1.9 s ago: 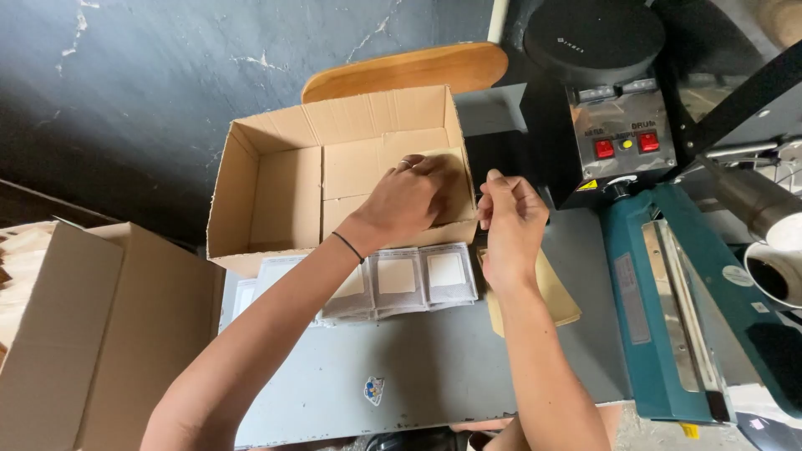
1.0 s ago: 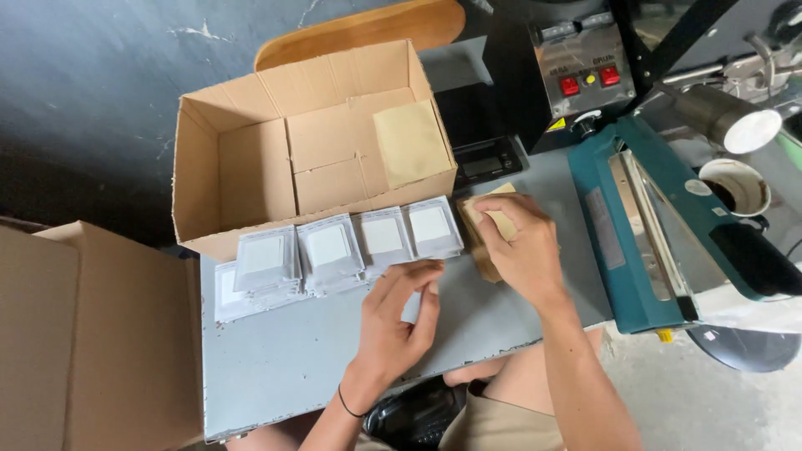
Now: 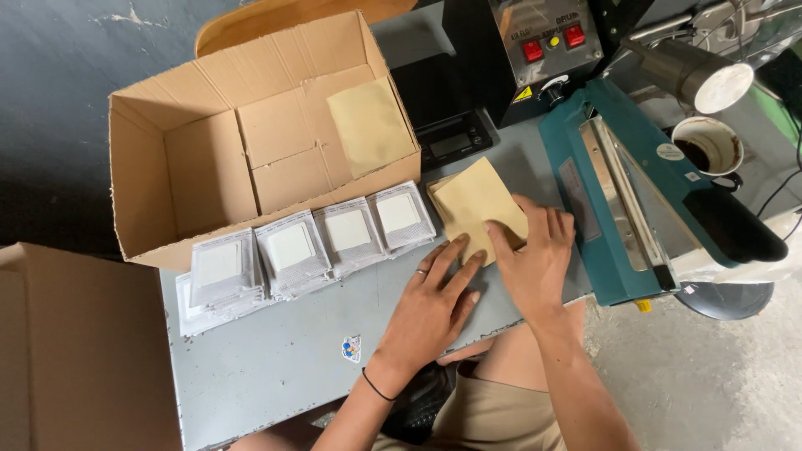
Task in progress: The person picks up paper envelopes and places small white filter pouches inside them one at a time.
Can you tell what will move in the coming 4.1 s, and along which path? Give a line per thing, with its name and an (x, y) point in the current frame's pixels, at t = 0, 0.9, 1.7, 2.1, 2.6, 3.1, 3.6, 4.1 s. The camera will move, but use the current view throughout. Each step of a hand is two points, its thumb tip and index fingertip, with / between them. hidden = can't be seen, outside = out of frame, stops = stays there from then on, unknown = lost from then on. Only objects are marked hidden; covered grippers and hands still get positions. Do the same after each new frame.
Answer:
kraft paper envelope: (480, 208) (341, 179) (235, 159) (225, 163) (234, 160) (228, 163) (229, 158) (223, 179)
left hand: (476, 291)/(483, 253) (380, 242)/(370, 232) (273, 190)/(280, 184) (271, 197)/(265, 184) (276, 202)/(269, 182) (271, 201)/(272, 189) (280, 201)/(277, 192) (271, 205)/(271, 205)
right hand: (485, 221)/(514, 200) (384, 181)/(379, 166) (295, 181)/(285, 173) (296, 189)/(286, 185) (301, 187)/(295, 184) stops

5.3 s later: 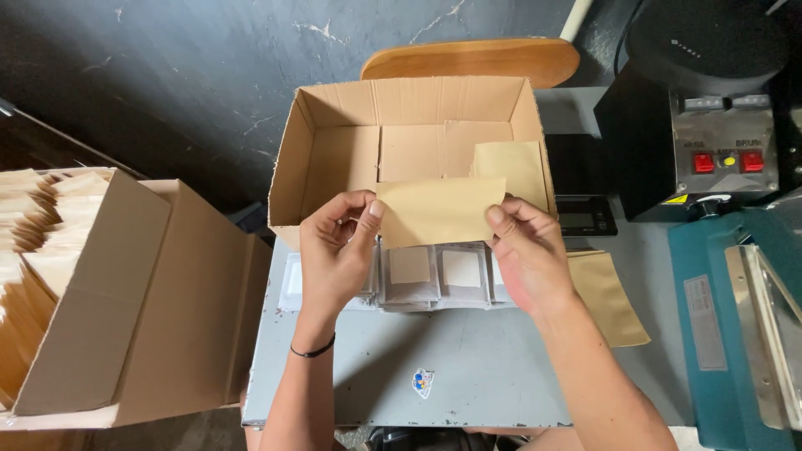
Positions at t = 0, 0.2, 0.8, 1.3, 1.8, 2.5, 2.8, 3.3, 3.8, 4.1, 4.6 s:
kraft paper envelope: (439, 210) (432, 206) (447, 198) (436, 210) (400, 224) (374, 219) (388, 225) (381, 213) stops
left hand: (379, 203)/(385, 206) (371, 201)/(380, 202) (388, 213)/(391, 224) (370, 206)/(377, 213) (384, 190)/(394, 175) (350, 189)/(384, 160) (355, 191)/(376, 158) (376, 206)/(427, 188) (374, 201)/(426, 191) (370, 199)/(410, 188) (380, 203)/(408, 195)
right hand: (498, 212)/(489, 216) (483, 213)/(476, 217) (503, 208)/(497, 226) (488, 214)/(489, 233) (441, 243)/(449, 251) (422, 263)/(414, 261) (433, 265)/(439, 282) (432, 268)/(405, 264) (446, 256)/(410, 251) (499, 226)/(476, 238) (529, 267)/(525, 256)

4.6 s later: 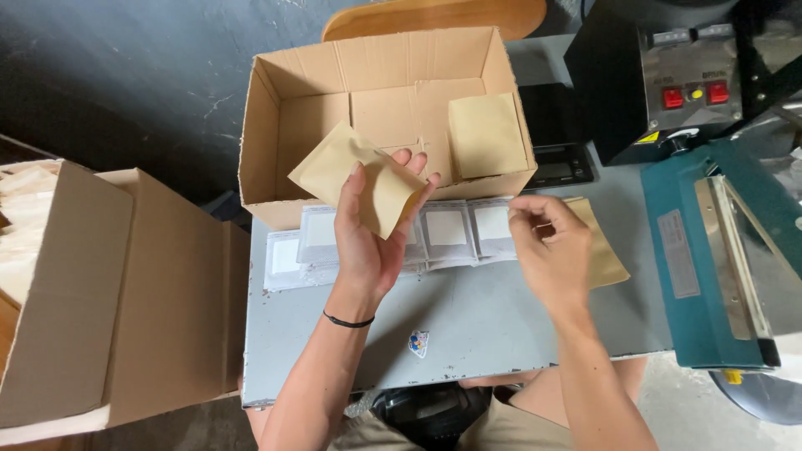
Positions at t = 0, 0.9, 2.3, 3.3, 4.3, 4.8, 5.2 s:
kraft paper envelope: (358, 178) (364, 181) (309, 170) (335, 170) (350, 170) (356, 169) (365, 169)
white filter pouch: (446, 231) (448, 229) (401, 173) (416, 203) (421, 210) (426, 212) (427, 217)
left hand: (359, 165)/(387, 154) (367, 167)/(398, 162) (301, 159)/(335, 139) (335, 160)/(384, 135) (355, 161)/(403, 139) (364, 163)/(415, 143) (378, 163)/(426, 142)
right hand: (515, 217)/(511, 207) (429, 249)/(474, 209) (438, 174)/(430, 169) (426, 216)/(414, 210) (430, 220)/(417, 208) (436, 218)/(440, 195) (435, 219)/(446, 196)

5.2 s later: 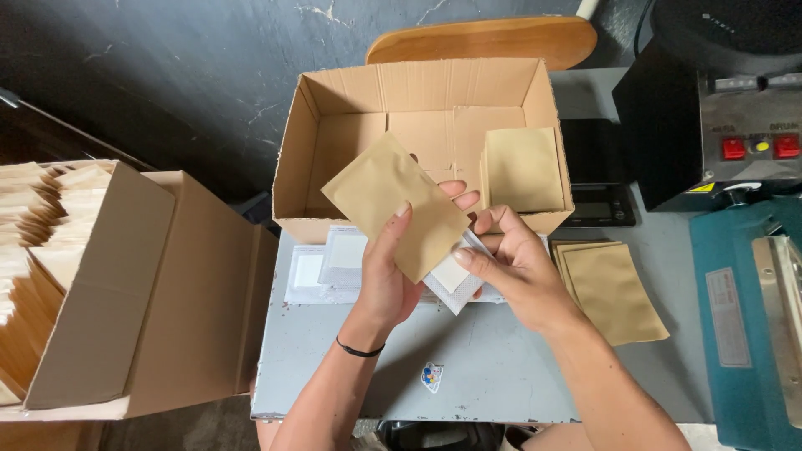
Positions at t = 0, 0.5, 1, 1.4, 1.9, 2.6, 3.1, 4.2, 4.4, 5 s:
kraft paper envelope: (396, 205) (407, 204) (420, 215) (385, 214) (379, 217) (393, 220) (394, 221) (393, 217) stops
white filter pouch: (455, 273) (462, 273) (473, 280) (424, 270) (426, 275) (427, 273) (422, 276) (422, 264) stops
left hand: (409, 203)/(461, 183) (432, 209)/(444, 166) (404, 207)/(407, 174) (353, 196)/(374, 165) (337, 195)/(342, 153) (352, 195)/(359, 159) (352, 200)/(365, 160) (360, 194)/(415, 186) stops
right hand: (462, 258)/(476, 235) (466, 244)/(482, 228) (452, 252)/(452, 253) (467, 267)/(433, 264) (451, 270)/(437, 272) (450, 262)/(436, 261) (445, 265)/(432, 259) (425, 281)/(428, 252) (424, 278)/(428, 252) (427, 272)/(433, 242)

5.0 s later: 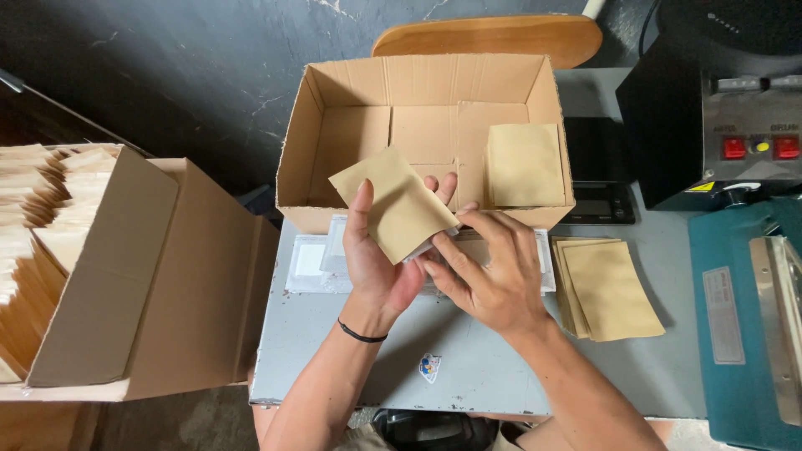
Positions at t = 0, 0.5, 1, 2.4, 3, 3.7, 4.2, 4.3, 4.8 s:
kraft paper envelope: (395, 203) (400, 208) (402, 216) (400, 215) (401, 215) (405, 217) (428, 212) (451, 196) (467, 183)
left hand: (368, 181)/(417, 177) (371, 189)/(440, 182) (356, 180)/(384, 155) (363, 178)/(383, 151) (365, 181)/(383, 153) (369, 182)/(388, 153) (429, 192)/(472, 171) (448, 211)/(458, 210) (470, 213)/(470, 215)
right hand: (428, 262)/(435, 232) (442, 248)/(442, 242) (450, 243)/(442, 246) (446, 242)/(443, 244) (444, 244)/(444, 243) (444, 244)/(449, 251) (462, 236)/(449, 245) (474, 230)/(465, 239) (485, 232)/(490, 244)

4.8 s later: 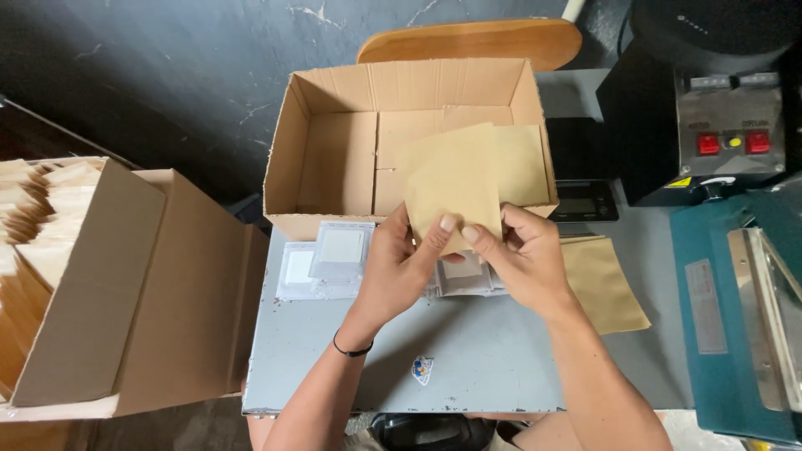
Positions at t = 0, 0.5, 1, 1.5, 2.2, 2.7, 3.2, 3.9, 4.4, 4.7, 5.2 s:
kraft paper envelope: (451, 185) (469, 169) (469, 171) (467, 171) (451, 176) (450, 176) (473, 222) (486, 207) (495, 206) (489, 241) (488, 211)
left hand: (454, 214)/(455, 217) (455, 221)/(456, 228) (453, 221)/(453, 226) (455, 224)/(459, 223) (460, 227)/(458, 235) (462, 227)/(457, 236) (461, 236)/(452, 239) (466, 232)/(456, 229) (465, 255)/(459, 243) (442, 215)/(434, 182) (499, 218)/(481, 208)
right hand: (471, 234)/(477, 244) (476, 215)/(474, 233) (475, 216)/(474, 241) (479, 214)/(478, 238) (471, 219)/(472, 233) (473, 219)/(471, 231) (532, 195)/(532, 214) (536, 192)/(536, 213) (546, 187)/(544, 208) (526, 209)/(533, 223) (612, 168)/(608, 176)

